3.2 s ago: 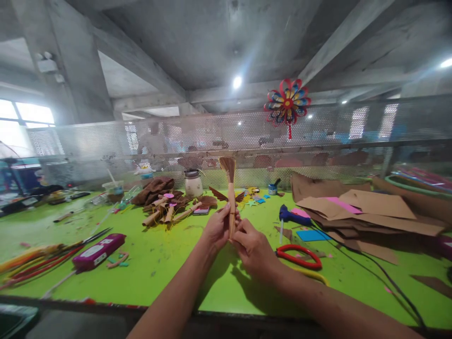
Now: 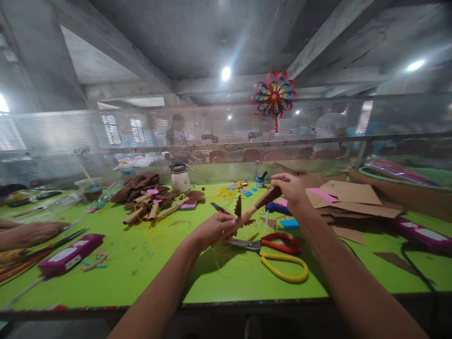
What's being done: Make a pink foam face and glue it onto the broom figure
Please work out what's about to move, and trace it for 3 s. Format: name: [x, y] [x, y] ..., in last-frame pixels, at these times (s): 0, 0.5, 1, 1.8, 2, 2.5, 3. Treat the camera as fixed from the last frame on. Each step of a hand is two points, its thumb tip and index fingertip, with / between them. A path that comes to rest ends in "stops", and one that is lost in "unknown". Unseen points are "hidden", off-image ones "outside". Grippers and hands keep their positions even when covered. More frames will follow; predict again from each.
brown paper broom figure with wings: [246, 216] [228, 201] [224, 196] [231, 200] [234, 201] [233, 203] [233, 205]
left hand: [242, 223]/[239, 233] [226, 208]/[231, 211] [227, 204]/[226, 207] [234, 215]/[225, 214] [236, 217]/[229, 215] [230, 206]/[235, 210] [230, 204]/[233, 209]
right hand: [271, 179]/[272, 179] [260, 183]/[260, 185] [244, 197]/[244, 199] [229, 211]/[228, 209] [229, 211]/[229, 209] [231, 210]/[231, 213] [230, 211]/[230, 216]

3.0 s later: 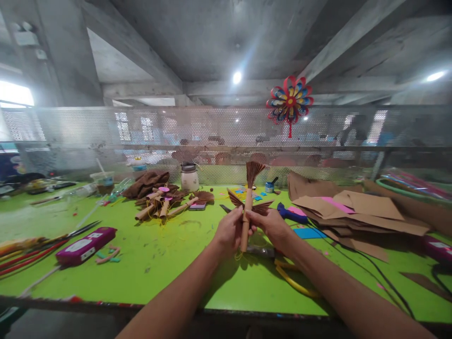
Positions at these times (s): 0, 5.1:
brown paper broom figure with wings: [248, 207] [213, 220]
left hand: [245, 206]/[248, 212] [211, 227]/[206, 228]
right hand: [246, 213]/[245, 219] outside

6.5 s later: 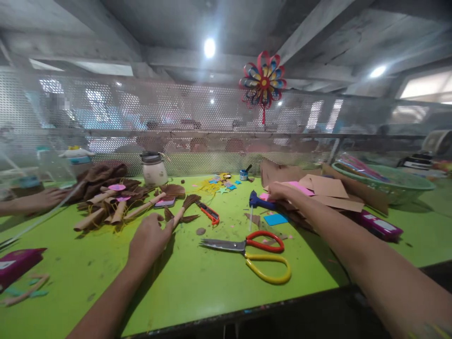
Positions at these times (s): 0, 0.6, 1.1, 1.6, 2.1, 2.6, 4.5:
small pink foam sheet: hidden hidden [231, 183] [199, 212] [215, 223] [222, 215] [204, 201]
left hand: [172, 218]/[163, 222] [173, 218]/[171, 219] [205, 197]/[208, 205] [203, 213]/[201, 203] [219, 212]/[219, 215] [217, 208]/[219, 209] [201, 199]/[201, 197]
right hand: [264, 197]/[266, 194] [262, 194]/[263, 189] [241, 187]/[237, 190] [212, 221]/[204, 219] [216, 213]/[224, 218] [228, 207]/[234, 213] [267, 264]/[249, 247]

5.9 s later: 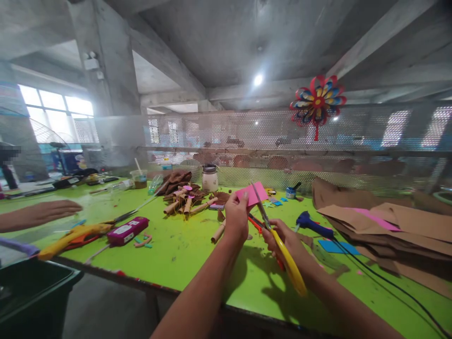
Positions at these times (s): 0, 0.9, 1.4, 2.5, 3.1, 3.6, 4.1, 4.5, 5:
small pink foam sheet: [252, 195] [253, 195] [254, 195] [254, 195] [254, 195] [254, 195] [256, 203] [252, 199] [260, 200]
large scissors with red and yellow handles: [272, 234] [274, 232] [274, 232] [273, 231] [274, 231] [273, 231] [288, 223] [272, 219] [279, 218]
left hand: [249, 192]/[249, 193] [250, 191]/[249, 192] [252, 191]/[249, 193] [252, 193]/[250, 193] [252, 193]/[249, 195] [253, 193]/[251, 193] [260, 201]/[259, 199] [257, 196]/[257, 197] [264, 198]/[263, 201]
right hand: [258, 232]/[262, 229] [260, 233]/[264, 229] [261, 232]/[264, 229] [262, 232]/[264, 229] [264, 230]/[264, 230] [263, 231]/[266, 233] [276, 229]/[280, 220] [260, 220]/[261, 212] [268, 216]/[265, 214]

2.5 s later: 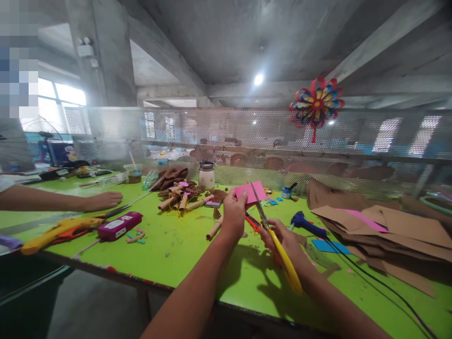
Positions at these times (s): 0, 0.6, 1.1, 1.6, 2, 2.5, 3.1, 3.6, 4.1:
small pink foam sheet: [251, 193] [251, 193] [251, 193] [253, 202] [249, 197] [257, 198] stops
large scissors with red and yellow handles: [268, 230] [269, 229] [268, 229] [283, 222] [268, 218] [275, 218] [272, 221] stops
left hand: [249, 191]/[247, 191] [249, 191]/[246, 193] [250, 191]/[248, 191] [257, 199]/[256, 197] [254, 194]/[254, 195] [261, 196]/[260, 199] [263, 197]/[263, 198] stops
right hand: [258, 230]/[259, 227] [259, 229]/[260, 229] [259, 229]/[261, 231] [272, 228]/[275, 219] [256, 218]/[257, 211] [264, 214]/[261, 212] [263, 219]/[261, 212] stops

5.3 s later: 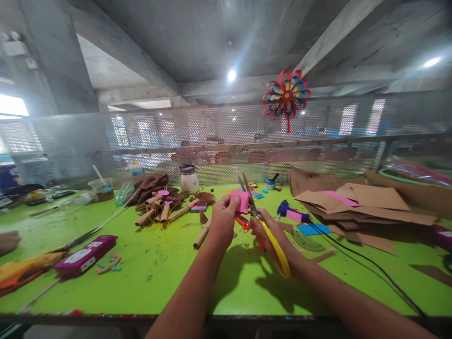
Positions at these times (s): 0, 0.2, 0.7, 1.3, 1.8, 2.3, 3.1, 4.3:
large scissors with red and yellow handles: [258, 218] [257, 218] [258, 219] [258, 219] [260, 219] [266, 213] [263, 216] [263, 219]
left hand: [242, 197]/[245, 197] [243, 197]/[245, 198] [242, 197]/[245, 199] [242, 197]/[244, 198] [242, 197]/[243, 199] [247, 199]/[243, 201] stops
right hand: [249, 220]/[247, 215] [250, 219]/[247, 216] [249, 220]/[247, 217] [250, 220]/[248, 219] [252, 216]/[252, 224] [254, 210]/[254, 211] [251, 218]/[251, 216] [254, 226]/[251, 222]

